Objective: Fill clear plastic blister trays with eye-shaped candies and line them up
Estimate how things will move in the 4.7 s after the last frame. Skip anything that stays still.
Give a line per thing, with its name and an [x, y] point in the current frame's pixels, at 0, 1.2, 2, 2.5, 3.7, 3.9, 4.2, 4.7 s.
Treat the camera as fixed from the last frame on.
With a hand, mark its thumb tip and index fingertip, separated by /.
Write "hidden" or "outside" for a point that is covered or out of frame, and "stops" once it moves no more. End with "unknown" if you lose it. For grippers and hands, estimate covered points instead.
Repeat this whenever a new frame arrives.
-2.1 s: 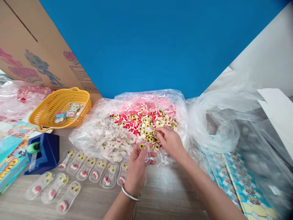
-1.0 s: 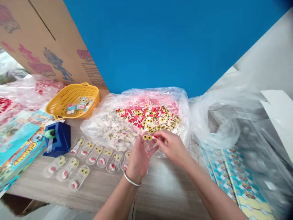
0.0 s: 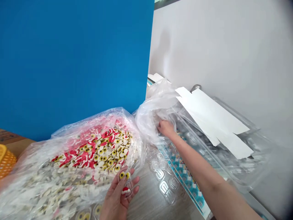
clear plastic blister tray: [125, 183] outside outside hidden outside stops
clear plastic blister tray: hidden hidden hidden hidden [102, 196] [103, 188] [103, 194] hidden
yellow eye-shaped candy: [125, 175] outside outside hidden outside stops
red and white mouth candy: [126, 190] hidden hidden hidden outside stops
yellow eye-shaped candy: hidden hidden hidden hidden hidden [110, 164] [104, 183] [103, 181]
left hand: [127, 177]/[125, 169] outside outside outside [99, 186]/[103, 178] [94, 181]/[106, 172] [102, 183]/[108, 175] unknown
right hand: [160, 127]/[159, 125] outside outside [166, 219]/[165, 218] [116, 156]/[113, 157] [110, 167]/[109, 165] [107, 183]/[102, 185] [109, 189]/[106, 189]

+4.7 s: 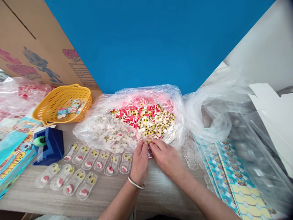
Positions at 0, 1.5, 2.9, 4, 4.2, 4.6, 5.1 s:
clear plastic blister tray: hidden [176, 171] [175, 163] [184, 174] [181, 170] [180, 168] [186, 186]
yellow eye-shaped candy: [148, 141] [174, 164] [174, 156] [181, 166] [177, 163] [177, 161] [183, 176]
red and white mouth candy: hidden [176, 178] [175, 167] hidden hidden hidden [187, 193]
clear plastic blister lid: hidden hidden hidden [191, 176] [204, 166] [185, 164] [186, 186]
right hand: [152, 149]/[149, 148] [191, 178]/[185, 172] [202, 108]/[199, 107] [198, 174]/[194, 177] [208, 158]/[207, 162] [193, 160]/[191, 155] [191, 176]/[188, 171]

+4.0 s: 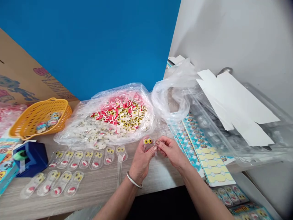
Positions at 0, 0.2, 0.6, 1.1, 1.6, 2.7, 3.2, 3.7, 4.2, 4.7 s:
clear plastic blister tray: [148, 145] [148, 144] [147, 144] [152, 154] [138, 163] [84, 182] stops
clear plastic blister tray: hidden hidden hidden hidden hidden hidden hidden [161, 141] [152, 148] [134, 144]
yellow eye-shaped candy: [147, 141] [146, 141] [146, 140] [151, 148] [138, 160] [86, 177] stops
red and white mouth candy: hidden hidden hidden [152, 158] hidden [84, 189] stops
clear plastic blister lid: [153, 145] [162, 136] [152, 140] [152, 154] [138, 163] [84, 182] stops
left hand: [158, 146]/[151, 137] [153, 143]/[148, 137] [156, 144]/[148, 136] [144, 144]/[155, 145] [142, 167]/[140, 159] [88, 189]/[87, 182] [147, 162]/[149, 157] [158, 146]/[157, 143] [151, 144]/[150, 143] [130, 138]/[134, 134]
right hand: [156, 142]/[158, 147] [162, 129]/[165, 133] [156, 135]/[157, 133] [155, 146]/[154, 144] [139, 159]/[140, 157] [132, 174]/[130, 177] [168, 139]/[166, 132] [162, 142]/[161, 136] [158, 148]/[156, 147] [139, 145]/[136, 146]

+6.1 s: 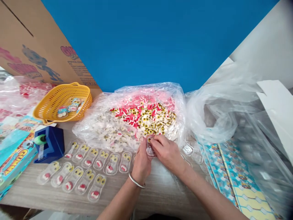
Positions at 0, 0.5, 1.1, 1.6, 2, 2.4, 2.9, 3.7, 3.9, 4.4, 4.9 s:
clear plastic blister tray: [150, 146] [152, 149] [151, 145] [152, 147] [149, 142] [158, 151] [178, 166] [179, 161] [184, 171] [173, 203] [115, 192]
yellow eye-shaped candy: [150, 139] [151, 141] [151, 138] [152, 140] [148, 137] [158, 144] [179, 158] [179, 154] [186, 164] [174, 196] [117, 185]
red and white mouth candy: hidden hidden hidden [157, 114] [157, 132] [156, 156] [176, 173] [179, 168] [184, 178] hidden hidden
clear plastic blister lid: hidden hidden hidden hidden hidden hidden hidden [220, 124] [207, 166] [173, 203] [115, 192]
left hand: [145, 136]/[154, 136] [150, 142]/[150, 138] [151, 138]/[152, 136] [153, 140]/[154, 136] [153, 137]/[151, 135] [155, 141]/[161, 139] [178, 156]/[181, 155] [175, 150]/[180, 150] [176, 152]/[189, 160] [185, 217]/[181, 193] [113, 195]/[112, 180]
right hand: [153, 145]/[149, 144] [155, 142]/[151, 140] [158, 114]/[154, 112] [159, 118]/[156, 116] [158, 133]/[156, 132] [160, 159]/[156, 160] [182, 176]/[178, 175] [228, 128]/[224, 125] [219, 167]/[214, 165] [173, 187]/[169, 188] [158, 215]/[155, 215]

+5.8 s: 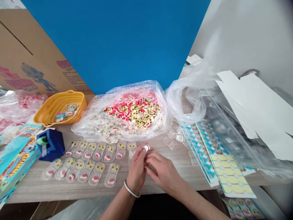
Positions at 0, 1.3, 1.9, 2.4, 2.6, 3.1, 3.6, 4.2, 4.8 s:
clear plastic blister tray: [146, 152] [142, 133] [142, 135] [143, 136] [140, 135] [141, 135] [144, 138] [161, 138] [159, 136]
yellow eye-shaped candy: hidden [142, 127] [142, 128] [142, 130] [139, 130] [141, 130] [143, 132] [161, 133] [159, 131]
red and white mouth candy: hidden hidden hidden hidden hidden hidden [150, 131] [161, 140] [159, 138]
left hand: [147, 148]/[147, 144] [140, 126]/[145, 125] [141, 128]/[144, 127] [142, 131]/[143, 130] [140, 130]/[141, 129] [139, 130]/[143, 129] [142, 132]/[146, 130] [161, 133]/[163, 131] [158, 131]/[160, 129]
right hand: [148, 167]/[145, 166] [145, 128]/[142, 128] [146, 132]/[141, 131] [147, 128]/[144, 128] [150, 122]/[147, 123] [149, 123]/[148, 124] [153, 130]/[150, 130] [176, 127]/[173, 128] [190, 102]/[187, 102]

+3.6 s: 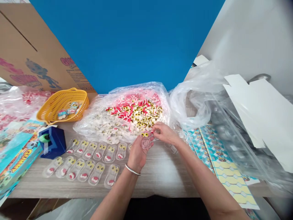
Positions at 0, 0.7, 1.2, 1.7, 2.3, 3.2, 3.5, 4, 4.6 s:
clear plastic blister tray: [146, 141] [163, 141] [161, 140] [173, 157] [151, 180] [150, 173] [153, 170] [154, 170] [156, 167]
yellow eye-shaped candy: [145, 134] [164, 136] [161, 135] [174, 151] [153, 173] [151, 166] [154, 164] [154, 163] [156, 161]
red and white mouth candy: [152, 133] [163, 144] [161, 142] [172, 159] [162, 167] [149, 176] [153, 174] [154, 175] [157, 171]
clear plastic blister lid: hidden hidden hidden [173, 158] [151, 180] [165, 163] hidden hidden hidden
left hand: [144, 134]/[148, 132] [163, 137]/[165, 134] [161, 134]/[162, 132] [172, 148]/[178, 149] [153, 176]/[157, 172] [147, 165]/[151, 162] [151, 165]/[153, 160] [153, 165]/[154, 159] [152, 161]/[155, 157]
right hand: [155, 133]/[152, 133] [179, 132]/[176, 132] [194, 105]/[192, 105] [177, 152]/[175, 153] [159, 172]/[155, 162] [173, 160]/[170, 155] [162, 171]/[158, 169] [166, 169]/[165, 168] [175, 158]/[177, 155]

